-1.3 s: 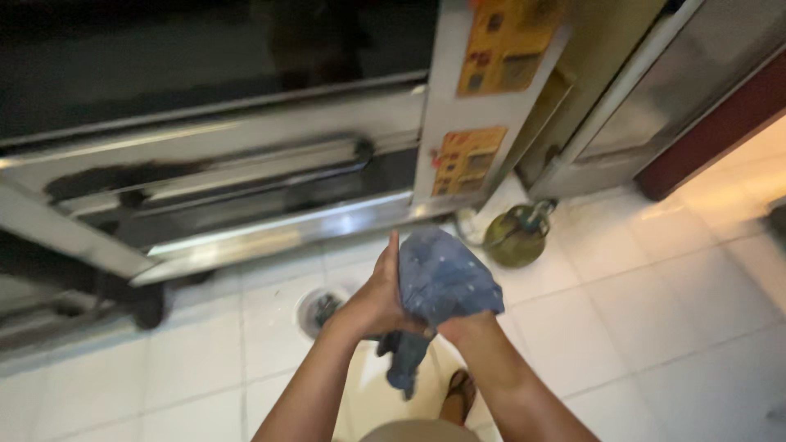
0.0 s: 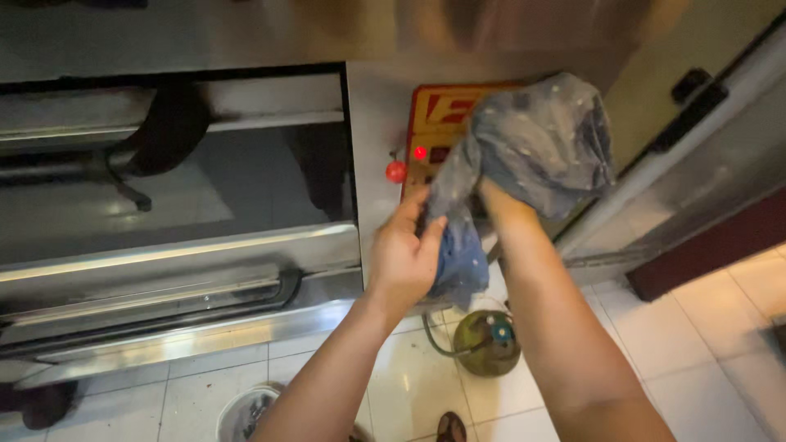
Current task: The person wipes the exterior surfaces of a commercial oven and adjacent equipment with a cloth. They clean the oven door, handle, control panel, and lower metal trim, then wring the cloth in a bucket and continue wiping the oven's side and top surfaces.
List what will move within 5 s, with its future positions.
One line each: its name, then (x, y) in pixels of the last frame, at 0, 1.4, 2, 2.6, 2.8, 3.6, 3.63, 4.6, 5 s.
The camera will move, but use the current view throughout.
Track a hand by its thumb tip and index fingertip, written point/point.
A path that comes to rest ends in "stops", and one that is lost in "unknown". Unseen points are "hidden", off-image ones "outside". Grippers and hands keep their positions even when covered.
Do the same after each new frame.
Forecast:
blue-grey dotted cloth: (522, 166) (501, 135) (410, 133) (536, 131) (527, 114) (521, 155) (519, 158) (433, 265) (483, 195)
left hand: (439, 216)/(433, 185) (371, 165)/(356, 154) (376, 166)/(363, 155) (397, 167)/(377, 140) (407, 162)/(386, 135) (429, 176)/(410, 150) (434, 172)/(416, 145) (404, 181)/(422, 194) (464, 169)/(433, 128)
right hand: (472, 179)/(484, 155) (430, 89)/(440, 56) (388, 59)/(399, 24) (473, 58)/(485, 33) (476, 70)/(485, 51) (517, 83)/(520, 71) (513, 89)/(516, 77) (491, 212)/(467, 208) (505, 161)/(526, 133)

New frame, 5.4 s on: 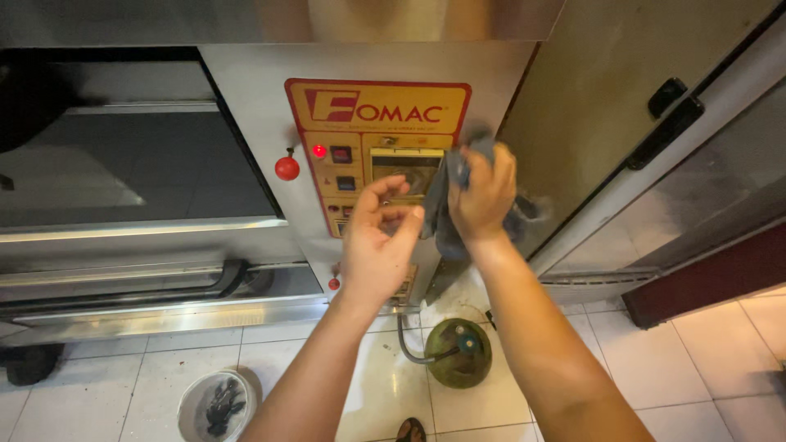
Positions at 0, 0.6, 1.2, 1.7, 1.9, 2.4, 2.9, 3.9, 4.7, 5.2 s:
blue-grey dotted cloth: (457, 203) (449, 177) (306, 147) (303, 170) (306, 215) (309, 198) (275, 193) (323, 231) (333, 247) (329, 277)
left hand: (417, 213)/(398, 180) (384, 218)/(373, 199) (300, 190)/(270, 159) (290, 185)/(289, 174) (298, 194)/(281, 182) (347, 261)/(253, 201) (274, 194)/(240, 163) (323, 234)/(308, 211) (328, 235)/(321, 223) (322, 246)/(321, 238)
right hand: (456, 169)/(468, 152) (459, 134)/(481, 120) (298, 125)/(288, 82) (289, 125)/(283, 96) (272, 145)/(258, 129) (315, 174)/(324, 147) (297, 292)/(299, 259) (355, 272)/(361, 259) (328, 273)/(331, 227) (319, 241)/(335, 227)

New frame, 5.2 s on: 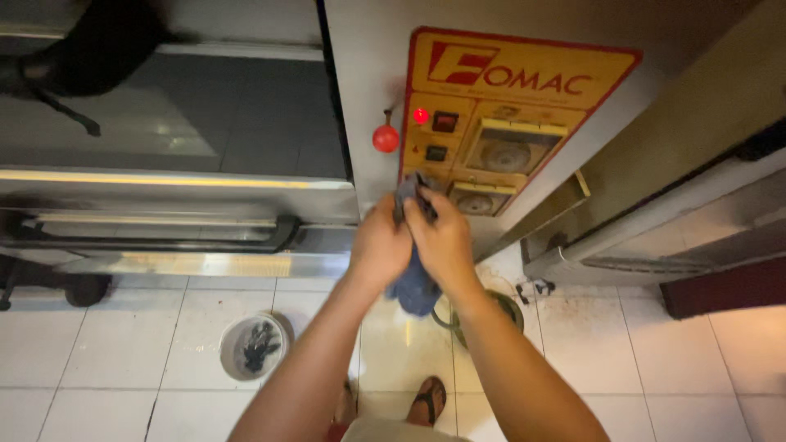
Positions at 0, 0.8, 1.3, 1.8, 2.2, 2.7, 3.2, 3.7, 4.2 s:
blue-grey dotted cloth: (415, 246) (456, 149) (518, 214) (508, 198) (555, 180) (571, 236) (555, 213) (512, 243) (440, 231)
left hand: (410, 209)/(405, 199) (422, 187)/(418, 145) (464, 221)/(451, 177) (457, 180)/(452, 131) (457, 209)/(440, 158) (493, 235)/(485, 197) (477, 232)/(464, 202) (475, 237)/(464, 213) (400, 242)/(388, 220)
right hand: (409, 203)/(424, 187) (431, 163)/(479, 134) (517, 148)/(566, 136) (517, 108)/(570, 85) (595, 123)/(622, 113) (593, 189)/(627, 180) (559, 198)/(580, 180) (543, 183)/(556, 183) (486, 183)/(492, 183)

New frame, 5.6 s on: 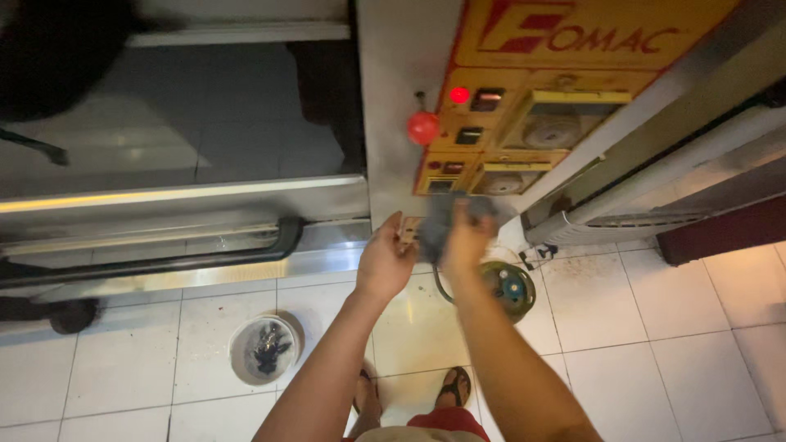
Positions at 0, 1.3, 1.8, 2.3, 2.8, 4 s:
blue-grey dotted cloth: (445, 225) (497, 221) (376, 204) (358, 183) (406, 217) (478, 167)
left hand: (412, 245)/(397, 214) (464, 262)/(459, 241) (397, 253)/(377, 221) (383, 245)/(361, 220) (412, 261)/(391, 232) (386, 167)/(348, 147)
right hand: (466, 201)/(484, 208) (502, 207)/(512, 203) (386, 188)/(402, 169) (368, 169)/(382, 156) (421, 202)/(432, 190) (399, 139)/(414, 122)

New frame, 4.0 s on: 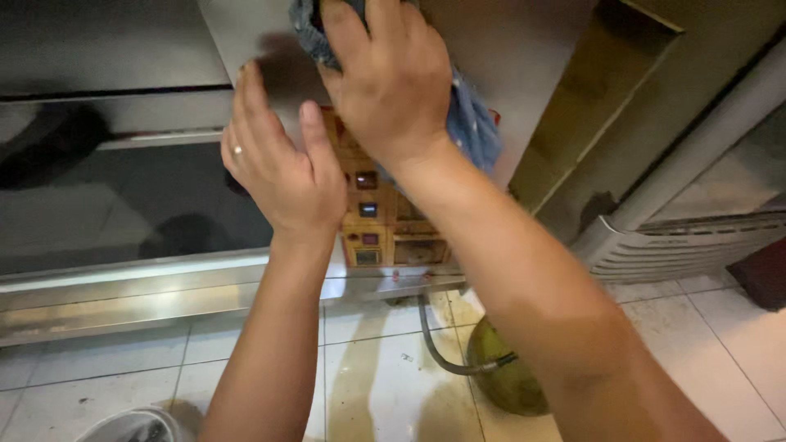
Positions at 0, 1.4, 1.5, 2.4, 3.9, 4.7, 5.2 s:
blue-grey dotted cloth: (448, 98) (415, 166) (461, 164) (526, 205) (419, 304) (364, 241) (367, 243)
left hand: (311, 101)/(248, 64) (351, 171)/(327, 141) (358, 175)/(341, 147) (365, 188)/(353, 165) (419, 310)/(392, 267) (369, 255)/(343, 223) (366, 264)/(359, 231)
right hand: (329, 62)/outside (428, 102)/(441, 62) (493, 80)/(523, 58) (546, 141)/(571, 140) (427, 322)/(422, 268) (405, 303)/(404, 277) (459, 244)/(472, 222)

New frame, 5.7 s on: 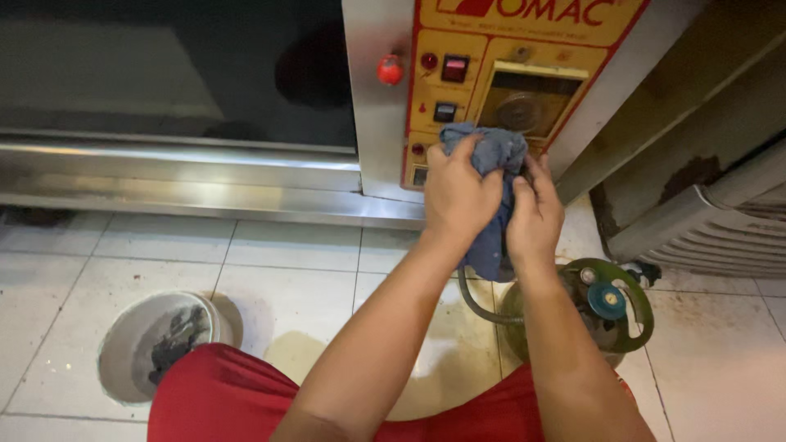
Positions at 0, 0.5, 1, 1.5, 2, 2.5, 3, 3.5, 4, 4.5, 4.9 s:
blue-grey dotted cloth: (494, 178) (514, 165) (373, 170) (394, 203) (399, 204) (407, 257) (421, 215) (412, 199) (410, 207) (414, 226) (410, 224)
left hand: (494, 169)/(475, 132) (532, 166)/(489, 151) (364, 161)/(328, 142) (385, 194)/(362, 175) (388, 198)/(363, 172) (412, 218)/(398, 197) (419, 214)/(437, 161) (402, 204)/(430, 171) (412, 222)/(429, 186) (421, 246)/(426, 206) (422, 241)/(427, 206)
right hand: (520, 180)/(528, 154) (529, 191)/(501, 178) (376, 234)/(396, 175) (396, 255)/(404, 212) (397, 260)/(401, 219) (413, 255)/(407, 222) (412, 251)/(409, 216) (438, 232)/(440, 218) (440, 222)/(448, 219) (451, 218)/(459, 217) (466, 217)/(475, 217)

